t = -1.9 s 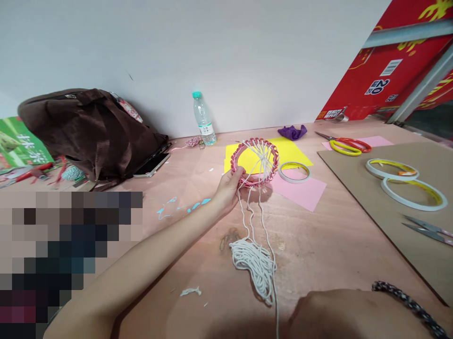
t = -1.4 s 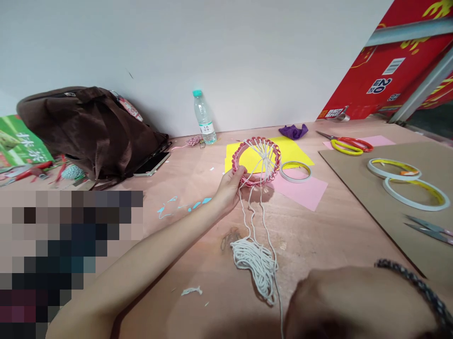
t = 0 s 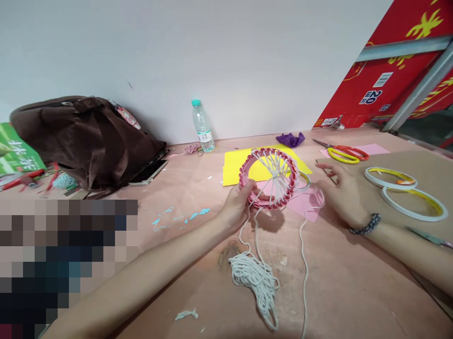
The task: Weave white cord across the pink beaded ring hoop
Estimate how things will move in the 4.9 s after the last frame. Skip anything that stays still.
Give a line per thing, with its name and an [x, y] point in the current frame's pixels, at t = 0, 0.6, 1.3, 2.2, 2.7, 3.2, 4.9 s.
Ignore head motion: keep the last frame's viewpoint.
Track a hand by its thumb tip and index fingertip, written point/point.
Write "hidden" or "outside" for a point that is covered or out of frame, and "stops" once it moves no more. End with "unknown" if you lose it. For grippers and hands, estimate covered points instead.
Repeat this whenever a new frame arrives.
pink beaded ring hoop: [269, 178] [270, 179] [278, 189] [272, 184] [268, 180] [268, 180] [276, 184]
long white cord: [258, 279] [258, 278] [255, 277] [255, 275] [257, 272] [258, 261] [261, 273]
left hand: [253, 181]/[256, 189] [253, 182]/[257, 190] [259, 191]/[263, 195] [257, 189]/[264, 196] [256, 186]/[265, 192] [256, 185]/[265, 193] [259, 188]/[268, 200]
right hand: [312, 180]/[310, 170] [324, 169]/[322, 164] [275, 233]/[260, 203] [282, 216]/[268, 210] [310, 179]/[305, 162] [328, 164]/[324, 164] [295, 203]/[295, 210]

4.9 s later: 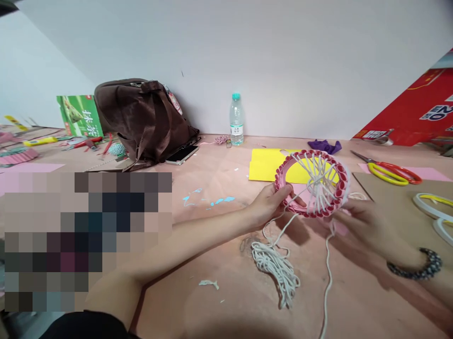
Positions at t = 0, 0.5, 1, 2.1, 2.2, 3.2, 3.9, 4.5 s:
pink beaded ring hoop: [312, 184] [306, 180] stops
long white cord: [277, 266] [278, 266] hidden [273, 246] [272, 244] [272, 238] stops
right hand: [327, 208]/[324, 216] [310, 217]/[302, 208] unknown

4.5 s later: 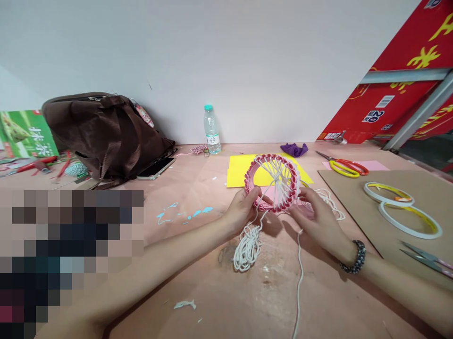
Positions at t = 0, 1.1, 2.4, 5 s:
pink beaded ring hoop: [273, 184] [269, 183] [267, 180] [262, 195]
long white cord: [249, 246] [249, 246] [249, 244] [300, 208]
left hand: [261, 187]/[267, 201] [261, 187]/[266, 199] [259, 184]/[264, 196] [267, 195]/[265, 199]
right hand: [290, 206]/[288, 192] [293, 203]/[288, 210] [319, 187]/[318, 172] [304, 205]/[300, 208]

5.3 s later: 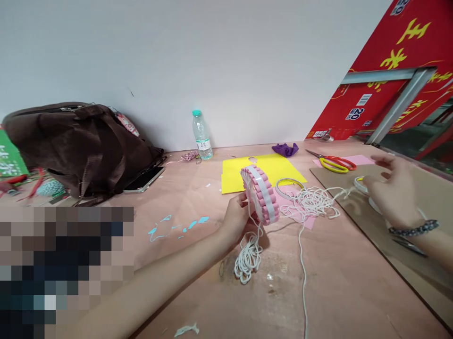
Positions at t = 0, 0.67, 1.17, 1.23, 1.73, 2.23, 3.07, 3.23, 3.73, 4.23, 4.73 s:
long white cord: [302, 207] [307, 203] [315, 202] [316, 203] [315, 202] [319, 198] [317, 202] [310, 204] [319, 202] [303, 206] [327, 203]

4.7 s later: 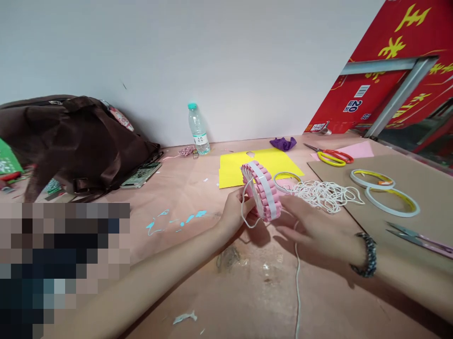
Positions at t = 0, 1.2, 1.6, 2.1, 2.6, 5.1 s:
pink beaded ring hoop: [261, 191] [253, 175] [251, 175] [258, 179] [264, 185] hidden
long white cord: [322, 195] [302, 196] [300, 197] hidden hidden [311, 188]
left hand: [266, 199]/[261, 197] [252, 188]/[251, 191] [254, 194]/[253, 191] [261, 199]/[258, 196] [267, 206]/[262, 201] unknown
right hand: [282, 224]/[268, 206] [314, 198]/[313, 202] [310, 197]/[306, 192] unknown

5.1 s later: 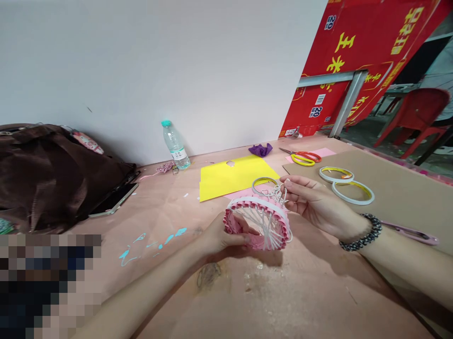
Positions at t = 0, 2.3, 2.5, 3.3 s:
long white cord: [279, 195] [279, 196] [278, 195] [298, 194]
right hand: [284, 185]/[281, 180] [280, 190]/[281, 197] [280, 192]/[284, 202] [276, 223]/[273, 200]

